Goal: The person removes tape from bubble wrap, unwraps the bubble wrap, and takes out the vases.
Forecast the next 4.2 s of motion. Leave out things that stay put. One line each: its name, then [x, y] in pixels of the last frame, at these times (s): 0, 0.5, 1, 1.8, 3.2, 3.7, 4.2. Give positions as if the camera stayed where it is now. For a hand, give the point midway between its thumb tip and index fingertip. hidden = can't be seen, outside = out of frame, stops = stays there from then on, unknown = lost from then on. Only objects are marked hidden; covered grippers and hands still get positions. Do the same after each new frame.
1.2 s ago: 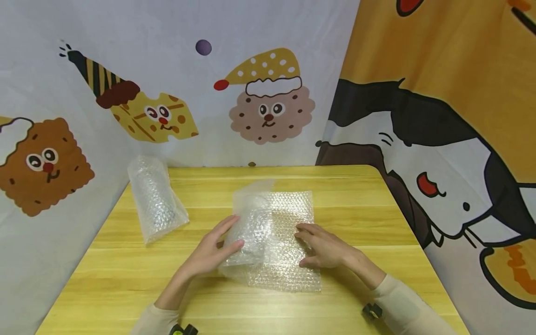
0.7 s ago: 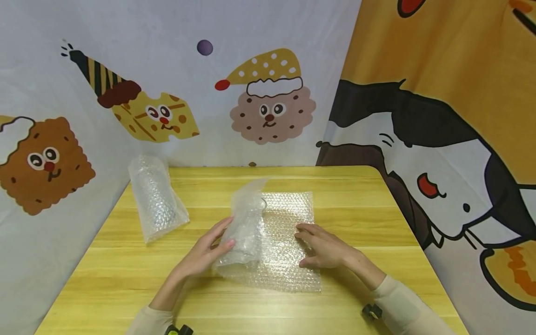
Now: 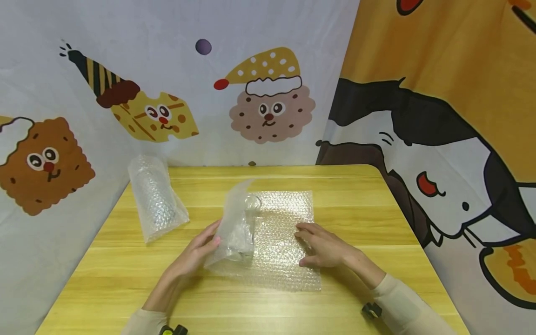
clear glass vase: [241, 230] [240, 229] [239, 229] [239, 230] [234, 227] [228, 227] [224, 226]
left hand: [221, 229] [217, 227] [231, 219] [242, 228] [224, 224] [214, 222] [208, 221]

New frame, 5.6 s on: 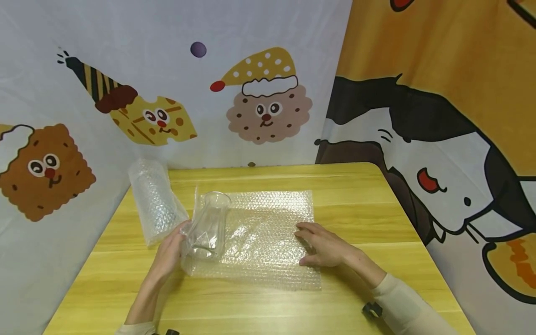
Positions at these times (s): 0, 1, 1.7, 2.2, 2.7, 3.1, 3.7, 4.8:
bubble wrap sheet: [250, 237] [246, 237] [245, 237] [242, 237] stops
left hand: [185, 228] [173, 228] [188, 214] [199, 212] [198, 212] [205, 204] [211, 204] [215, 214]

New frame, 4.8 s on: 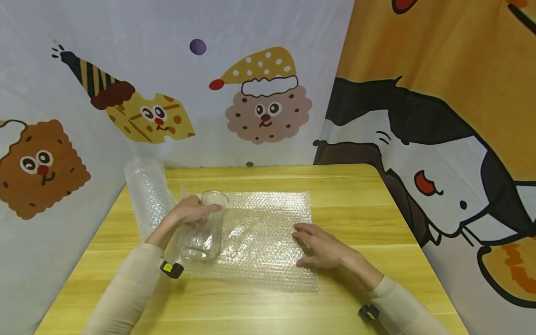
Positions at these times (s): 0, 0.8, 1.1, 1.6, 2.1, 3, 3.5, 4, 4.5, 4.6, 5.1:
clear glass vase: [206, 227] [209, 217] [220, 206] [238, 183] [264, 168] [281, 162] stops
left hand: [212, 214] [217, 200] [227, 186] [244, 162] [265, 148] [283, 149] [283, 150] [281, 149] [268, 160] [265, 167] [231, 221]

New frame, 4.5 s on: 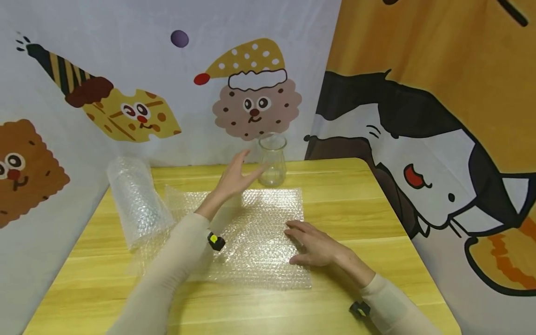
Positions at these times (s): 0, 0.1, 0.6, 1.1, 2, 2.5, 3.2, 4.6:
bubble wrap sheet: [227, 234] [227, 234] [228, 235] [235, 240] [278, 239] [304, 235] [319, 231] [319, 232]
left hand: [258, 157] [255, 165] [222, 222] [215, 247] [253, 254] [281, 249] unknown
right hand: [289, 247] [289, 247] [290, 247] [298, 247] [337, 246] [365, 244] [368, 233] [293, 220]

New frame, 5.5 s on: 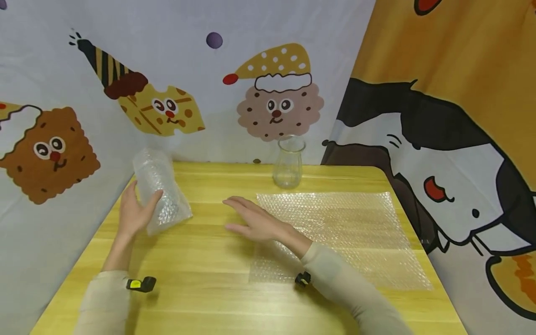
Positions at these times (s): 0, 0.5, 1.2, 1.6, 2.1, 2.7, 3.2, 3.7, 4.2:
vase rolled in bubble wrap: [161, 192] [161, 191] [161, 191] [173, 196] [192, 208] [211, 217] [228, 221] [245, 224] [253, 226]
left hand: [147, 185] [144, 187] [147, 190] [160, 196] [180, 206] [201, 214] [218, 217] [236, 222] [244, 223]
right hand: [224, 213] [196, 204] [186, 196] [192, 190] [204, 188] [225, 198] [244, 200] [260, 206] [269, 207]

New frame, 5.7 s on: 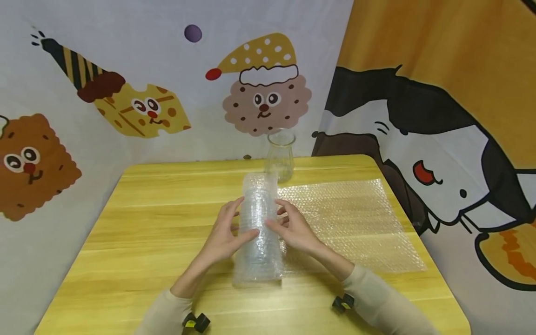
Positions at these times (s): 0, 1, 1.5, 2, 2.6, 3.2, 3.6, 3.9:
vase rolled in bubble wrap: [259, 229] [245, 228] [247, 228] stops
left hand: [252, 215] [237, 216] [244, 216] [247, 215] [249, 216] stops
right hand: [271, 211] [253, 213] [253, 209] [249, 216] [254, 219] [257, 218] stops

